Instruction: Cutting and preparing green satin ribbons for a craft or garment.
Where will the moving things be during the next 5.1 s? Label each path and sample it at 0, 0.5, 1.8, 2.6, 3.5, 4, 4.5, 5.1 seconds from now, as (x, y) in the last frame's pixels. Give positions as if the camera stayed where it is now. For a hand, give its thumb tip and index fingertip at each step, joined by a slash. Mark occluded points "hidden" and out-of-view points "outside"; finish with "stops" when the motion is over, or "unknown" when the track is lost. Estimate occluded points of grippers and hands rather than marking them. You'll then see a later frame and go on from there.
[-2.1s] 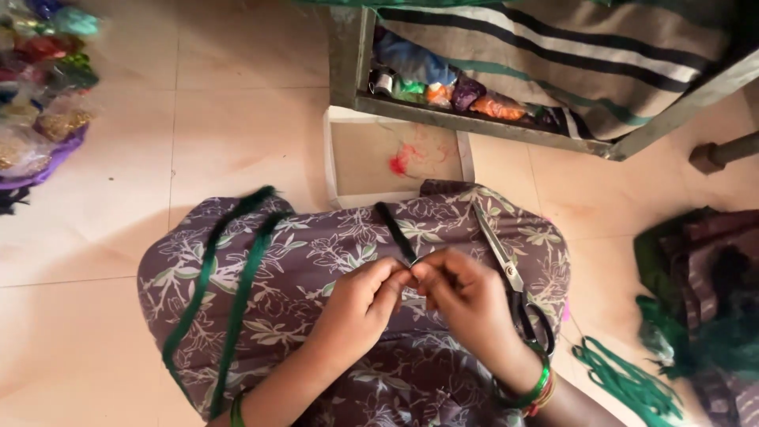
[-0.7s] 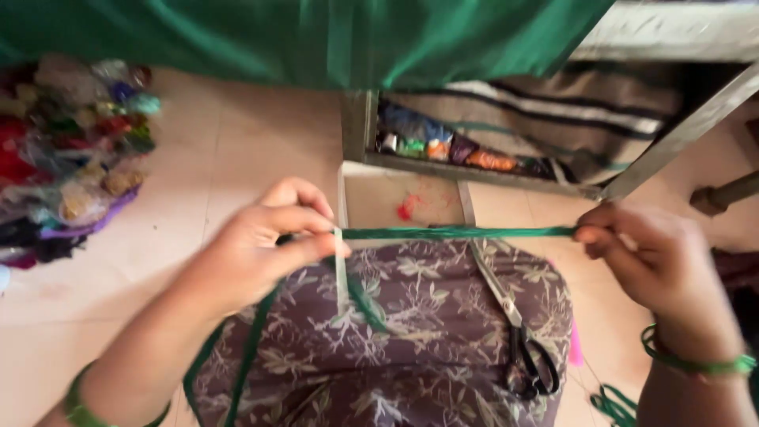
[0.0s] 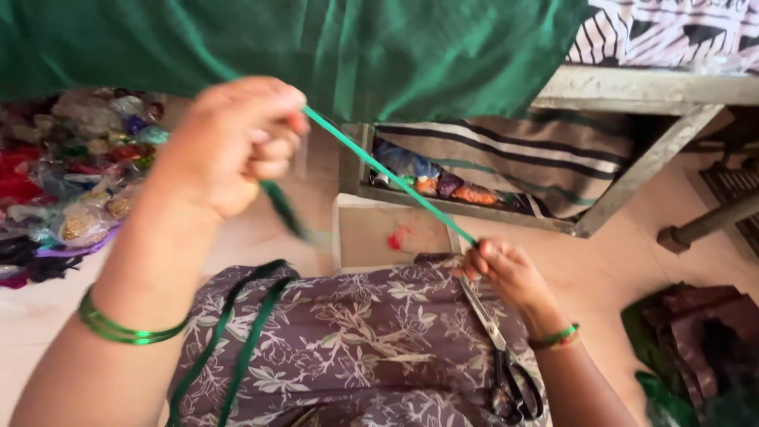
green thread bundle: (368, 160) (387, 235) hidden outside hidden hidden hidden hidden
green thread bundle: (249, 346) (249, 346) (249, 346) (249, 346) (325, 351) (483, 333) (470, 337) (455, 338)
pink comb: (550, 375) (550, 375) (550, 375) (550, 375) (550, 375) (550, 375) (495, 325) (566, 313)
left hand: (295, 105)/(289, 122) (410, 166)/(408, 191) (367, 290)/(366, 288) (243, 289)/(234, 289) (321, 375)/(312, 371) (451, 345)/(446, 346) (419, 350)/(416, 353) (393, 345)/(391, 349)
right hand: (483, 245)/(485, 270) (424, 201)/(415, 183) unknown

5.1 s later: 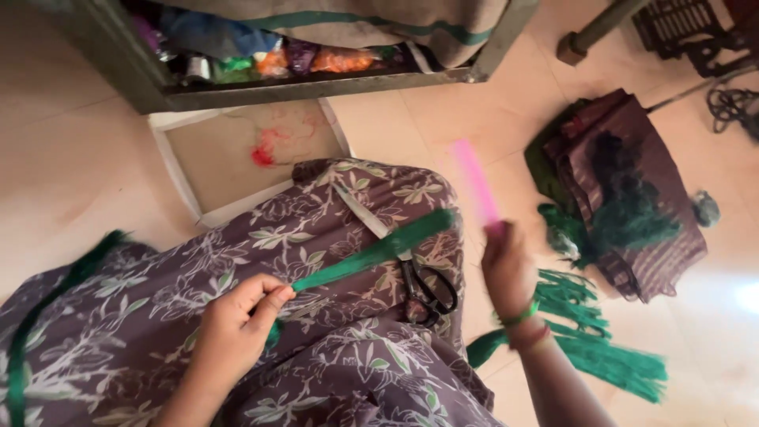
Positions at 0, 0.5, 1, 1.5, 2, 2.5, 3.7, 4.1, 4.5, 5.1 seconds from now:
green thread bundle: (356, 261) (359, 259) (343, 267) (263, 317) (102, 369) (130, 379) (104, 371) (107, 371) (64, 418) (212, 243)
pink comb: (478, 186) (458, 196) (489, 209) (461, 264) stops
black-handled scissors: (400, 249) (400, 249) (400, 249) (400, 249) (400, 249) (400, 249) (439, 268) (342, 285) (333, 263) (361, 243)
left hand: (284, 292)/(285, 294) (282, 300)/(281, 300) (267, 299)/(267, 301) (228, 332)/(225, 331) outside (271, 307)/(265, 280) (220, 218)/(224, 221) (223, 213)/(232, 218) (216, 204)/(224, 209) (216, 214)/(220, 215)
right hand: (485, 235)/(488, 235) (479, 245)/(485, 234) (490, 244)/(498, 235) (272, 336)/(260, 310) (255, 307)/(255, 320) (291, 280)/(291, 286) (456, 326)/(461, 297) (373, 342)/(374, 321) (359, 325)/(369, 315) (515, 243)/(507, 222)

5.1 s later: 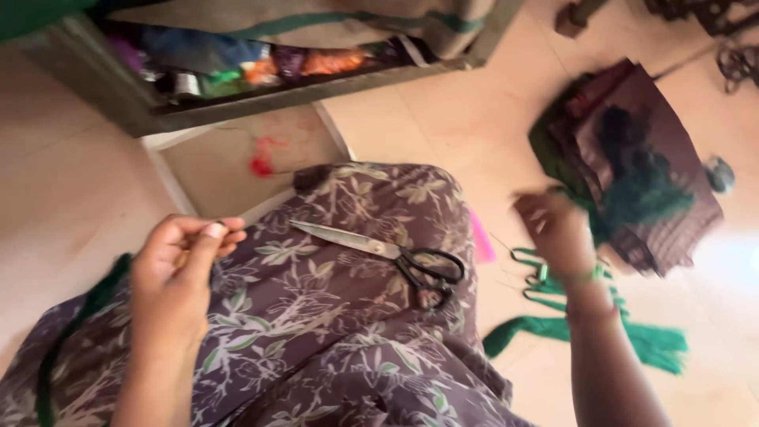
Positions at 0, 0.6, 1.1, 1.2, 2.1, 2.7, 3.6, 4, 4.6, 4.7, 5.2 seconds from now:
green thread bundle: (217, 255) outside (86, 411) (80, 414) (100, 391) (116, 403) (123, 396) (115, 414) (121, 416) (127, 412) (327, 251)
sewing needle: hidden hidden hidden hidden (292, 327) (284, 287) (285, 290) (286, 316) (265, 292) (272, 297) (244, 345)
left hand: (218, 227)/(222, 227) (178, 254)/(180, 255) (210, 270)/(205, 265) (205, 271)/(200, 266) (241, 272)/(242, 262) (269, 283)/(268, 278) (276, 286)/(281, 276) (283, 303)/(286, 292) (283, 303)/(282, 293) (284, 303)/(281, 294) (242, 364)/(248, 358)
right hand: (524, 229)/(514, 208) (334, 321)/(323, 313) (303, 323)/(291, 317) (296, 334)/(291, 329) (308, 330)/(298, 323) (299, 304)/(292, 292) (294, 305)/(292, 293) (288, 293)/(276, 291) (289, 277)/(269, 265) (297, 278)/(282, 275) (432, 115)/(431, 111)

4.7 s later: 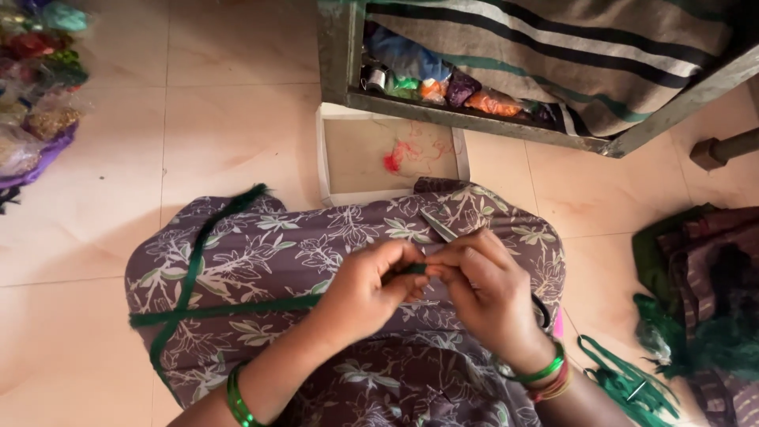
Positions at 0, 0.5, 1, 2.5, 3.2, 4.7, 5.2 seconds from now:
green thread bundle: (287, 304) (475, 252) (440, 228) outside (658, 413) hidden (618, 391)
sewing needle: (427, 267) (418, 288) (461, 231) hidden hidden hidden hidden
left hand: (422, 278)/(422, 271) (415, 301)/(415, 299) (437, 218)/(425, 209) (395, 265)/(389, 255) (389, 271)/(385, 259) (388, 256)/(381, 244) (265, 201)/(257, 200)
right hand: (451, 261)/(446, 253) (588, 184)/(590, 181) (476, 228)/(471, 219) outside (638, 379)/(639, 373) unknown

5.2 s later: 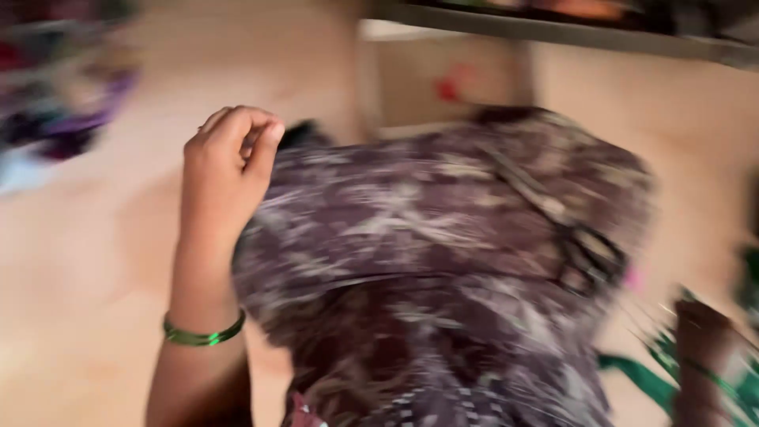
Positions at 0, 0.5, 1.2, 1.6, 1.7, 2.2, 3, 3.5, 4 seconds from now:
green thread bundle: (296, 133) (217, 199) (483, 225) (490, 218) (486, 218) (474, 223) (453, 226) (303, 206) (293, 224)
pink comb: (632, 279) (632, 279) (632, 279) (601, 251) (629, 211) (593, 199) (677, 174) hidden hidden
left hand: (274, 133)/(265, 132) (203, 233)/(193, 233) (462, 217)/(462, 204) (453, 215)/(443, 209) (449, 216)/(440, 211) (417, 221)/(411, 219) (431, 230)/(425, 227) (191, 194)/(183, 186) (478, 232)/(486, 203)
right hand: (674, 300)/(670, 302) (593, 199)/(582, 189) (617, 243)/(611, 240) (593, 258)/(603, 249) (615, 250)/(621, 250) (638, 250)/(641, 252) (508, 246)/(507, 211) (448, 216)/(441, 229) (484, 233)/(479, 235)

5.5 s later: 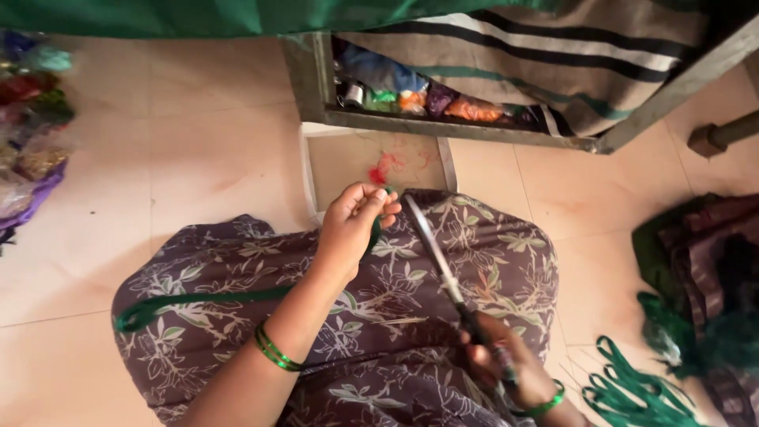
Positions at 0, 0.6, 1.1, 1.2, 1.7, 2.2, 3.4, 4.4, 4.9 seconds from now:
green thread bundle: (249, 295) (236, 303) (239, 307) (240, 302) (241, 290) (242, 297) (249, 297) (254, 303) (260, 304)
black-handled scissors: (453, 291) (467, 286) (493, 279) stops
sewing needle: hidden hidden hidden hidden (399, 317) (433, 254) (403, 265) (419, 279) (418, 280)
left hand: (380, 193)/(386, 197) (375, 205)/(379, 212) (364, 211)/(368, 216) (366, 217)/(370, 219) (373, 240)/(372, 234) (387, 251)/(393, 248) (390, 264)/(393, 258) (416, 294)/(418, 280) (416, 285)/(419, 275)
right hand: (471, 351)/(465, 340) (466, 337)/(475, 324) (496, 326)/(484, 312) (445, 323)/(428, 317) (396, 322)/(391, 310) (443, 270)/(439, 256) (408, 289)/(409, 277) (427, 272)/(427, 268) (433, 276)/(429, 256)

